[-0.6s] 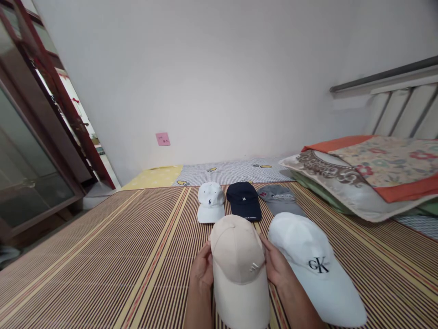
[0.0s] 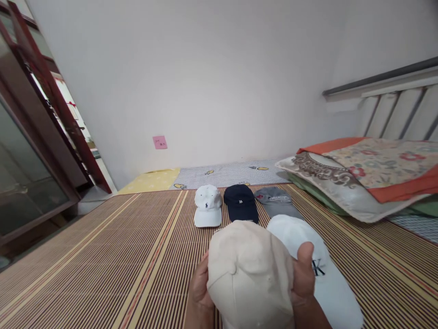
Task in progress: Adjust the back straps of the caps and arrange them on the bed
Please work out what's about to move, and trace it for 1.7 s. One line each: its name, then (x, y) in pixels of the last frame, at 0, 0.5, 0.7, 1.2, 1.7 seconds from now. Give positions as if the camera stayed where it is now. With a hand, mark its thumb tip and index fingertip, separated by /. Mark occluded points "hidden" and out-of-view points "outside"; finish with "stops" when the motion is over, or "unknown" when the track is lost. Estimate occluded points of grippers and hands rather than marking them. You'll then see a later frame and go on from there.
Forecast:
beige baseball cap: (251, 285) (254, 293) (255, 296) (241, 275) (237, 270)
right hand: (302, 242)/(262, 234) (311, 251)/(266, 233) (313, 254)/(265, 238) (261, 236)/(260, 235) (256, 241)/(257, 238)

